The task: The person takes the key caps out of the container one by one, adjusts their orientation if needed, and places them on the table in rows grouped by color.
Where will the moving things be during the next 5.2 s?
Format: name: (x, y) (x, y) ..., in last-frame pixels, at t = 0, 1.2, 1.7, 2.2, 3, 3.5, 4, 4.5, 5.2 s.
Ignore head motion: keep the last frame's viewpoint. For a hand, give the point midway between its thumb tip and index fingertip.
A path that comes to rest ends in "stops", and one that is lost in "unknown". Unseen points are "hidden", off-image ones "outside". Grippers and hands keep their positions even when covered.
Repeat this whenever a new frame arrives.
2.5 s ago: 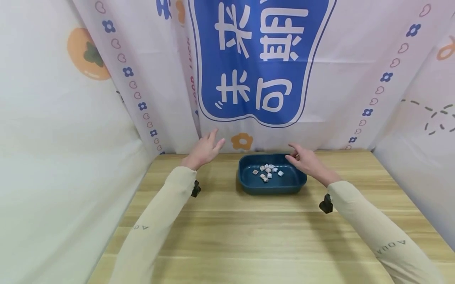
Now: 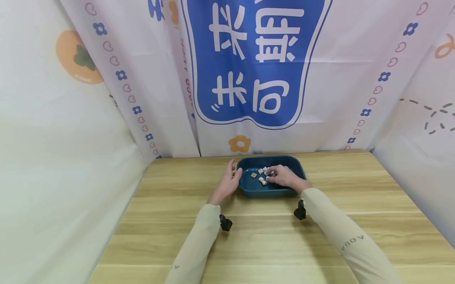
white key cap: (268, 178) (268, 179) (267, 179) (268, 177) (269, 172) (266, 179) (263, 195) (258, 208) (249, 226)
right hand: (260, 177) (260, 179) (260, 179) (260, 178) (261, 172) (259, 180) (255, 196) (250, 208) (242, 227)

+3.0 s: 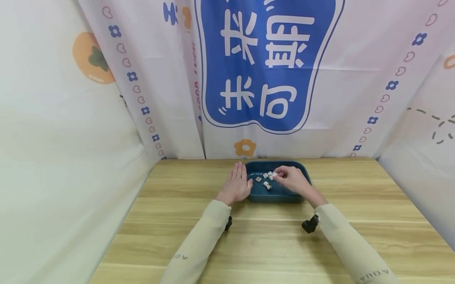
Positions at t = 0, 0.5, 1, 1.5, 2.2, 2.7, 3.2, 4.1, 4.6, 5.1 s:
white key cap: (274, 175) (272, 183) (269, 198) (264, 211) (254, 229) (252, 234) (251, 237) (250, 230) stops
right hand: (267, 176) (265, 183) (261, 199) (256, 211) (247, 230) (244, 237) (243, 239) (242, 233) (245, 224) (253, 202)

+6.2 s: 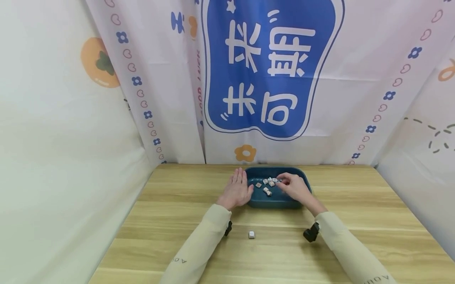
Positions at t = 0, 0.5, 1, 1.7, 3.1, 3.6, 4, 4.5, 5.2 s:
white key cap: (283, 186) (283, 186) (283, 186) (282, 186) (279, 181) (276, 187) (274, 191) (269, 202) (269, 215)
right hand: (270, 181) (274, 180) (275, 183) (274, 186) (271, 182) (267, 188) (266, 193) (261, 202) (260, 216)

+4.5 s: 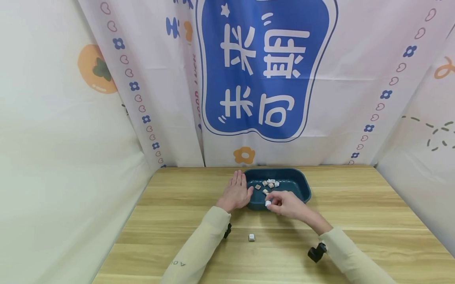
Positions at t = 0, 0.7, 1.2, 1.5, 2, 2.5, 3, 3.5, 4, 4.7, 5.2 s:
white key cap: (268, 204) (268, 216) (266, 227) (266, 232) (264, 235) stops
right hand: (260, 204) (259, 218) (258, 228) (258, 234) (256, 236) (255, 237) (255, 237) (258, 234) (261, 224) (263, 204) (265, 193)

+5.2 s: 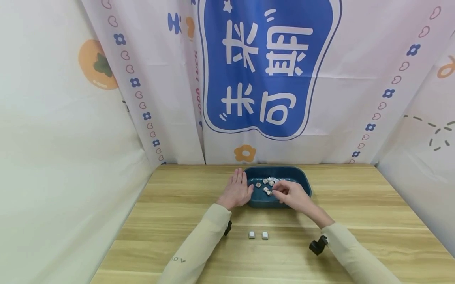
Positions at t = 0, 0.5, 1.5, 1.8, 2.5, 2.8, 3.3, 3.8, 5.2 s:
right hand: (266, 192) (265, 187) (268, 180) (269, 178) (270, 180) (270, 181) (269, 182) (269, 183) (271, 177)

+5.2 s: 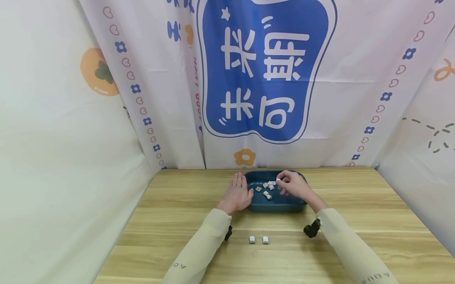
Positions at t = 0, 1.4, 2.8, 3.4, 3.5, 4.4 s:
white key cap: (278, 181) (278, 197) (277, 223) (276, 233) (277, 235) (277, 238)
right hand: (270, 181) (270, 198) (269, 225) (269, 235) (270, 236) (270, 241)

